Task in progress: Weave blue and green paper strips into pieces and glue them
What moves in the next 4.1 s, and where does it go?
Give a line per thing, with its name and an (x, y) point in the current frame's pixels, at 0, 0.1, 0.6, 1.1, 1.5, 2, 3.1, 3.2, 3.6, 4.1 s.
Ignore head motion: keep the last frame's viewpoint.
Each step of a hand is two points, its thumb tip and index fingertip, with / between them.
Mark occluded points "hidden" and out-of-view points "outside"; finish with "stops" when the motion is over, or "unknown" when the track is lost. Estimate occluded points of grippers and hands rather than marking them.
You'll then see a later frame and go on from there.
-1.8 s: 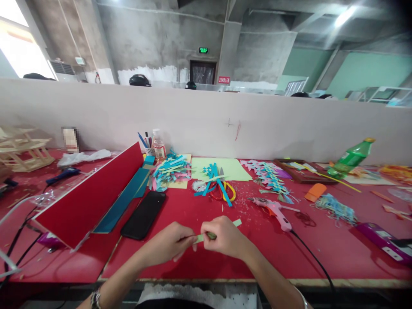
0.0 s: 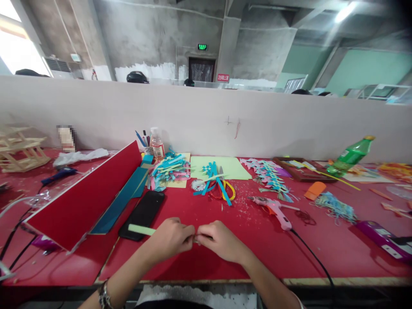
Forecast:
light green paper strip: (153, 233) (193, 236) (200, 226) (199, 236) (199, 236) (197, 234) (221, 218) (208, 223) (200, 237) (208, 237)
left hand: (187, 234)/(186, 240) (182, 230)/(182, 237) (164, 217)/(168, 215) (196, 236)/(189, 255) (186, 237)/(188, 250) (190, 233)/(182, 247) (177, 216)/(182, 205) (189, 212)/(194, 199) (200, 191)/(203, 197) (213, 201)/(209, 204)
right hand: (197, 237)/(200, 247) (202, 234)/(204, 246) (225, 230)/(223, 238) (207, 237)/(204, 239) (225, 235)/(223, 240) (219, 226)/(214, 221) (226, 222)/(224, 236) (214, 226)/(210, 241) (206, 216)/(207, 224) (205, 183)/(210, 186)

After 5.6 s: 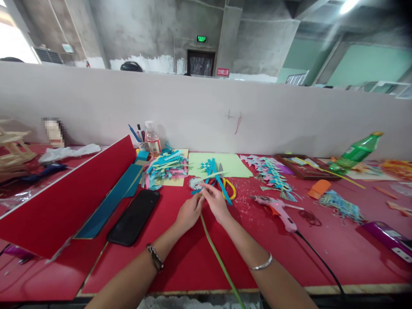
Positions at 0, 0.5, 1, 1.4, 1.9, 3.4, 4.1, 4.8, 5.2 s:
light green paper strip: (215, 253) (222, 250) (200, 252) (196, 252) (200, 252) (196, 244) (194, 238) (194, 232) (194, 227)
left hand: (204, 198)/(205, 202) (205, 194)/(207, 199) (202, 194)/(203, 205) (199, 191)/(200, 201) (197, 190)/(197, 200) (202, 192)/(203, 205) stops
right hand: (203, 190)/(199, 185) (204, 189)/(200, 186) (203, 190)/(204, 197) (199, 193)/(201, 201) (199, 194)/(202, 202) (203, 190)/(205, 200) (201, 191)/(203, 199) (200, 191)/(203, 200) (203, 190)/(206, 199)

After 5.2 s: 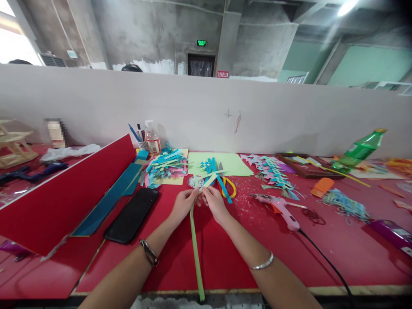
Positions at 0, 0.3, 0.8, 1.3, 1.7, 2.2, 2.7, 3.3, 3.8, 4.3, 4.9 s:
light green paper strip: (192, 225) (192, 221) (193, 217) (195, 213) (191, 210) (197, 213) (197, 214) (195, 209) (195, 206) (197, 206) (198, 204)

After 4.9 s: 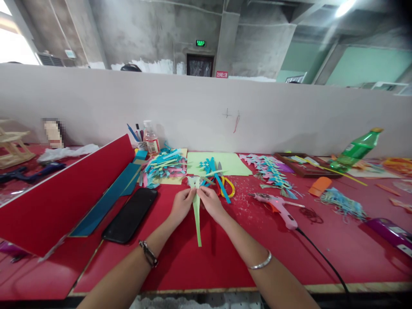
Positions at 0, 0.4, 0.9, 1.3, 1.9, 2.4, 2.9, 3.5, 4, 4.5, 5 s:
light green paper strip: (196, 203) (194, 201) (194, 201) (194, 199) (195, 198) (195, 197) (196, 193) (196, 192) (194, 190) (195, 188) (201, 184)

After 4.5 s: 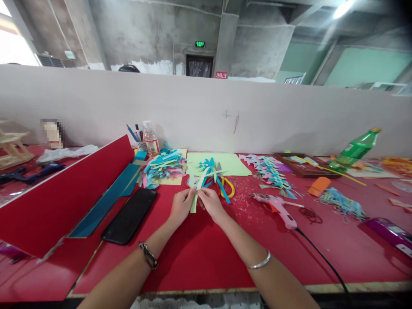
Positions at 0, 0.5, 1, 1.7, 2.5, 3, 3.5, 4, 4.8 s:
light green paper strip: (195, 189) (200, 185) (202, 182) (203, 180) (183, 174) (210, 199) (213, 183) (215, 199) (202, 201)
narrow light green paper strip: hidden hidden hidden hidden (210, 175) (202, 177) stops
left hand: (194, 188)/(196, 201) (197, 189)/(198, 202) (196, 190)/(196, 202) (197, 189)/(198, 203) (189, 185)/(192, 198) (210, 216)/(204, 225) (198, 195)/(202, 201) (205, 210)/(205, 216) (198, 201)/(200, 196)
right hand: (197, 190)/(201, 199) (197, 190)/(199, 199) (198, 188)/(200, 197) (198, 188)/(200, 198) (201, 187)/(204, 196) (200, 187)/(201, 174) (214, 178)/(212, 176) (220, 208)/(211, 180) (205, 204)/(205, 210)

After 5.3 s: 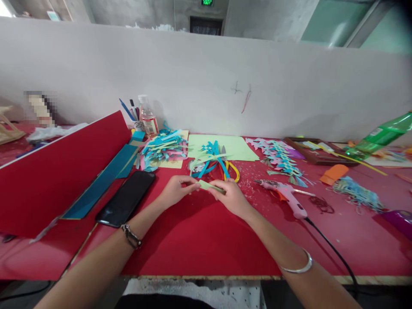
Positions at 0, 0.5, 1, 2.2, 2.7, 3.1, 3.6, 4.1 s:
light green paper strip: (206, 185) (205, 187) (204, 186) (204, 171) (205, 170) (203, 179) (206, 176) hidden
left hand: (200, 185)/(200, 189) (201, 186)/(201, 189) (199, 184)/(198, 188) (183, 168)/(183, 173) (183, 167)/(182, 174) (181, 166)/(184, 165) (196, 181)/(193, 192) unknown
right hand: (208, 188)/(205, 191) (208, 188)/(207, 196) (209, 188)/(207, 191) (224, 173)/(222, 180) (230, 171)/(230, 185) (225, 175)/(227, 188) (221, 179)/(219, 187) (223, 175)/(218, 184)

